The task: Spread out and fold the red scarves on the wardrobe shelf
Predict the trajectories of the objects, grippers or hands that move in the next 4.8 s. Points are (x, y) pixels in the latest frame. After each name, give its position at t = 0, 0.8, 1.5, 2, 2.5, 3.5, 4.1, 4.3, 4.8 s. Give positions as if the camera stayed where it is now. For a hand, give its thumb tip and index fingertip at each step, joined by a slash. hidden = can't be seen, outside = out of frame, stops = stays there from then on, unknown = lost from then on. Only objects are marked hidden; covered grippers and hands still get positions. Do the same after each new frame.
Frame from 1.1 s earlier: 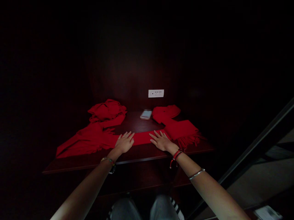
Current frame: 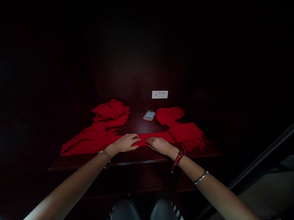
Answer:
long red fringed scarf: (143, 139) (139, 139) (138, 138) (138, 138) (152, 121) (147, 136) (140, 135) stops
left hand: (137, 147)/(141, 140) (134, 136)/(137, 137) (137, 131)/(140, 129) (138, 131)/(140, 129) unknown
right hand: (149, 145)/(146, 142) (144, 141)/(143, 142) (144, 141)/(143, 141) (145, 141)/(144, 142) (169, 118)/(166, 116) (204, 130)/(202, 130) (196, 128)/(193, 127) (197, 125)/(194, 124) (199, 131)/(197, 131)

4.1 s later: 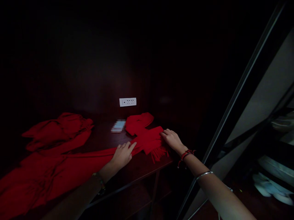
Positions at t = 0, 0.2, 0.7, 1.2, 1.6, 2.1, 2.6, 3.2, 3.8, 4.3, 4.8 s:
long red fringed scarf: (103, 159) (101, 160) (102, 162) (102, 161) (104, 161) (105, 163) (104, 163) (102, 162) (113, 159) (101, 165) (104, 170)
left hand: (129, 153)/(135, 144) (127, 146)/(129, 146) (123, 158)/(134, 152) (109, 164)/(125, 160) (138, 160)/(138, 147) (135, 153)/(141, 149) (140, 154)/(140, 140) (134, 149)/(132, 142) (115, 160)/(117, 146) (77, 170)/(83, 162) (67, 184)/(73, 176)
right hand: (163, 136)/(161, 135) (163, 133)/(161, 132) (166, 138)/(164, 138) (168, 139)/(165, 138) (160, 141)/(157, 138) (162, 141)/(158, 139) (153, 137)/(150, 131) (147, 136)/(147, 129) (144, 139)/(142, 130) (128, 159)/(118, 156) (134, 157)/(128, 156)

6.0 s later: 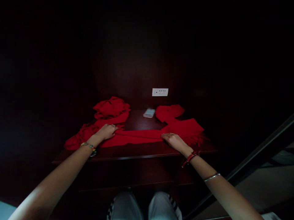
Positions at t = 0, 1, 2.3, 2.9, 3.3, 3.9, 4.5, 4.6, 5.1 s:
long red fringed scarf: (140, 136) (138, 140) (135, 136) (135, 136) (134, 135) (133, 135) (136, 135) stops
left hand: (114, 132)/(118, 129) (106, 149)/(113, 147) (106, 141)/(111, 137) (94, 138)/(101, 139) (92, 138)/(98, 132) (82, 131)/(85, 130) (109, 140)/(115, 138) (109, 138)/(113, 138) (106, 142)/(110, 141)
right hand: (166, 139)/(161, 137) (168, 139)/(163, 137) (153, 139)/(151, 138) (157, 140)/(151, 138) (157, 139)/(153, 137) stops

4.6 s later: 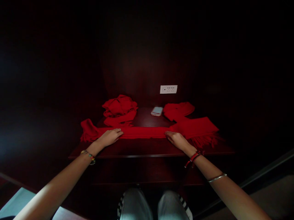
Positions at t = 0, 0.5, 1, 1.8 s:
left hand: (119, 136)/(122, 135) (117, 139)/(120, 138) (136, 134)/(138, 129) (128, 133)/(137, 128)
right hand: (168, 136)/(164, 135) (168, 137)/(163, 135) (146, 136)/(145, 129) (163, 134)/(158, 130)

